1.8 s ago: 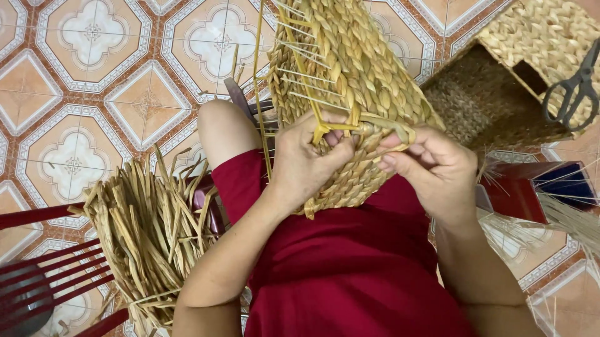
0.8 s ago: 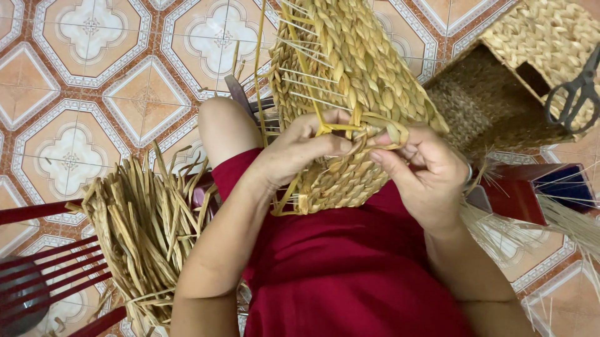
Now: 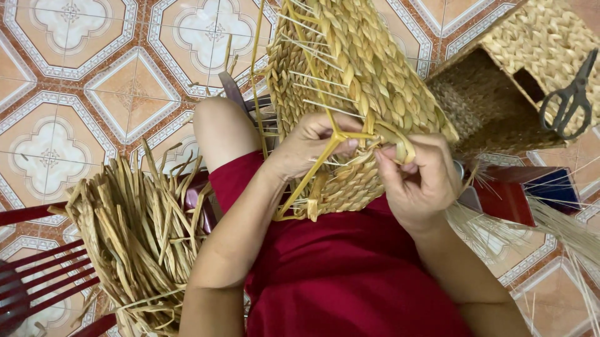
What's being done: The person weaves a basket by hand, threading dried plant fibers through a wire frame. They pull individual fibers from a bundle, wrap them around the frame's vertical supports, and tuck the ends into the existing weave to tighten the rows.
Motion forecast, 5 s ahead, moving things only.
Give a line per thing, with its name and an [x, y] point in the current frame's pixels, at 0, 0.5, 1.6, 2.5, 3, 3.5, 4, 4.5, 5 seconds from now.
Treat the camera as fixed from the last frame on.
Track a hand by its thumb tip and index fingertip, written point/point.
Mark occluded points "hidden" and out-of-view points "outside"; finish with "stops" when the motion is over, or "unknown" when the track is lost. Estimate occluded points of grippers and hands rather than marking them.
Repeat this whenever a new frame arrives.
short dried fiber strand: [399, 142] [400, 141] [404, 138] [390, 139] [389, 140] [382, 142] [378, 148] [380, 146] [380, 142]
left hand: [355, 145]/[363, 131] [357, 145]/[363, 132] [368, 144]/[372, 132] [353, 139]/[352, 127] [359, 144]/[354, 131] [354, 148]/[357, 132] [351, 137]/[351, 126] [352, 130]/[353, 125] [340, 123]/[343, 122]
right hand: [380, 146]/[391, 149] [376, 149]/[393, 149] [384, 146]/[399, 144] [377, 154]/[391, 146] [380, 149]/[393, 152] [387, 154]/[402, 140] [380, 158]/[390, 144] [386, 149]/[395, 139] [386, 151]/[397, 134]

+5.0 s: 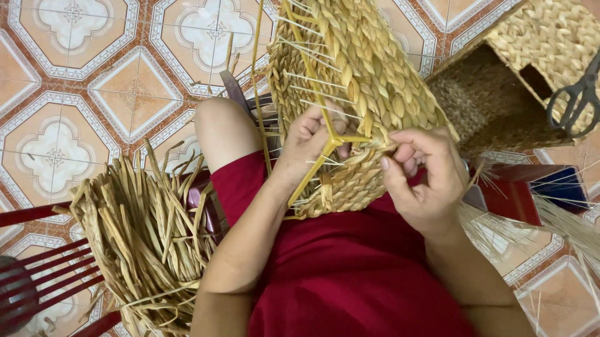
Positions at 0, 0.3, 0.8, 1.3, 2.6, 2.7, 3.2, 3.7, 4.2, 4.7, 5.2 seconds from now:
woven basket with yellow wire frame: [349, 103] [348, 103] [347, 105] [342, 103] [285, 156] [288, 156] [290, 159] [303, 153] [311, 149] [306, 150] [304, 148]
short dried fiber strand: [381, 143] [384, 141] [377, 146] [364, 152] [342, 172] [342, 172] [364, 176] [383, 178] [405, 167] [399, 161] [399, 159]
left hand: [340, 122]/[343, 122] [349, 148]/[353, 135] [343, 150]/[342, 146] [331, 158]/[339, 146] [250, 174]/[230, 177] [252, 173]/[233, 177] [330, 194]/[312, 171] [345, 179]/[332, 186] [133, 221]/[135, 216] [155, 242]/[148, 246] [135, 240]/[120, 241]
right hand: [387, 152]/[398, 135] [392, 149]/[407, 129] [386, 151]/[392, 133] [383, 137]/[389, 109] [389, 188]/[408, 162] [374, 200]/[399, 175] [399, 175]/[409, 168] [418, 177]/[431, 172] [438, 166]/[438, 165] [427, 164]/[424, 162] [425, 162]/[424, 159]

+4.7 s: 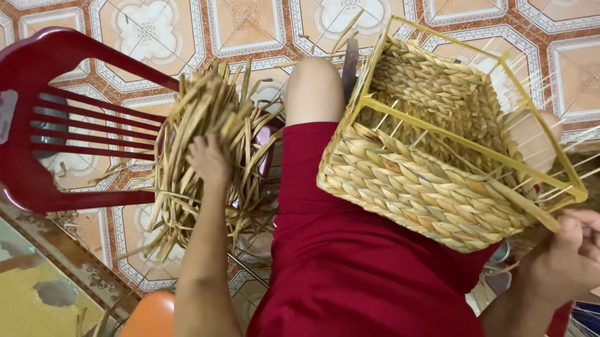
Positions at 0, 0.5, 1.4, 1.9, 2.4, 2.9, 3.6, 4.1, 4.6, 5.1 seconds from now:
woven basket with yellow wire frame: [439, 142] [439, 140] [470, 138] [477, 139] [472, 141] [477, 138] [468, 135] [463, 134] [474, 137] [469, 137]
short dried fiber strand: [527, 204] [528, 203] [541, 204] [541, 204] [541, 204] [532, 197] [519, 187] [523, 186] [534, 195] hidden
long dried fiber strand: hidden hidden [431, 194] outside [544, 226] [529, 214] [532, 213] [501, 175] [526, 229] [568, 250]
left hand: [217, 139]/[210, 138] [208, 125]/[196, 118] [377, 184]/[378, 173] [408, 194]/[417, 181] [514, 208]/[524, 199] [486, 187]/[512, 171] [471, 160]/[456, 155] [383, 160]/[374, 155] [538, 308]/[527, 285] [491, 196]/[511, 191]
right hand: [566, 223]/[565, 219] [567, 219]/[568, 217] [467, 243]/[481, 205] unknown

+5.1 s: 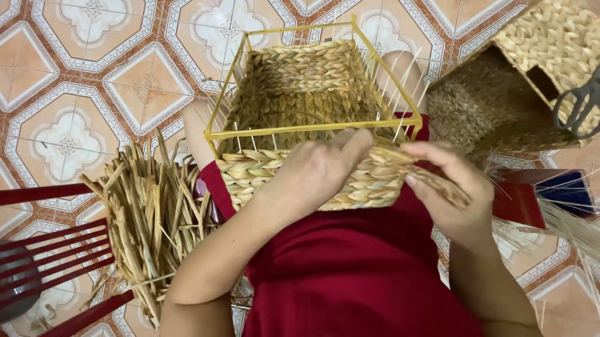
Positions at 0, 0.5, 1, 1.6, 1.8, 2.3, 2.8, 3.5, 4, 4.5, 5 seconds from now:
long dried fiber strand: [422, 175] [396, 173] [396, 176] [382, 171] [408, 172] [443, 152] [425, 152] [407, 161] [402, 152] [417, 165] [432, 186]
left hand: [352, 159]/[360, 149] [350, 154]/[359, 142] [370, 152]/[382, 136] [374, 138]/[377, 130] [383, 153]/[384, 142] [384, 144]/[380, 142] [398, 147]/[406, 140] [396, 142]/[395, 122] [398, 170]/[385, 166] [399, 142]/[394, 128] [378, 127]/[381, 110]
right hand: [402, 175]/[404, 152] [377, 168]/[380, 155] [401, 173]/[418, 145] [391, 204]/[404, 181] [423, 184]/[424, 172] [400, 153]/[401, 145] [430, 158]/[445, 147] [403, 181]/[411, 159] [402, 143]/[406, 135] [417, 136]/[417, 115] [433, 135]/[428, 128]

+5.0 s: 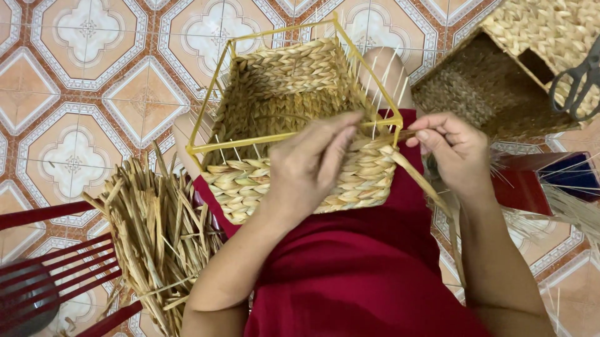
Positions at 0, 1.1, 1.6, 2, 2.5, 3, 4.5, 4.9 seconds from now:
woven basket with yellow wire frame: [295, 126] [298, 140] [298, 140] [298, 140] [289, 130] [293, 135] [298, 115] [291, 111]
long dried fiber strand: [422, 183] [418, 176] [418, 176] [418, 176] hidden hidden [428, 168] [428, 178]
long flat dried fiber strand: hidden hidden hidden [117, 202] [96, 200] hidden hidden [404, 114]
left hand: [356, 131]/[358, 112] [39, 159]/[37, 142] [155, 246]/[142, 252] [122, 230]/[133, 226] [99, 229]/[107, 229] [158, 233]/[151, 234] [387, 135]/[381, 124] [377, 124]/[375, 110]
right hand: [422, 131]/[416, 124] [491, 126]/[483, 125] unknown

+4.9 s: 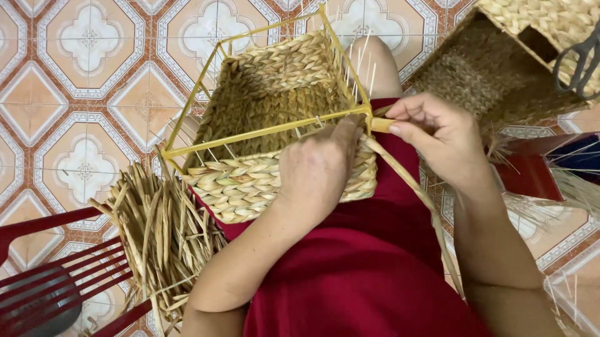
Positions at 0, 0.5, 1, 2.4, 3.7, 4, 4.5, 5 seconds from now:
woven basket with yellow wire frame: [277, 124] [279, 126] [283, 125] [327, 119] [312, 111] [312, 111] [316, 110] [319, 108]
long dried fiber strand: [412, 185] [416, 188] [394, 171] [271, 93] [214, 104] [248, 122] [292, 121] hidden
long flat dried fiber strand: [382, 124] [368, 127] [397, 127] [323, 153] [285, 207] [288, 199] [295, 194] [296, 121]
left hand: [355, 136]/[352, 123] [353, 133]/[348, 133] [370, 137]/[368, 137] [195, 138]/[195, 129] [198, 133]/[197, 129] [207, 131]/[213, 121] [195, 120]/[201, 121] [216, 126]/[212, 126]
right hand: [397, 125]/[394, 113] [379, 125]/[376, 116] [395, 174]/[400, 161] [414, 110]/[429, 82] [197, 150]/[191, 146] [240, 132]/[235, 116] [234, 172]/[241, 160] [244, 110]/[241, 120]

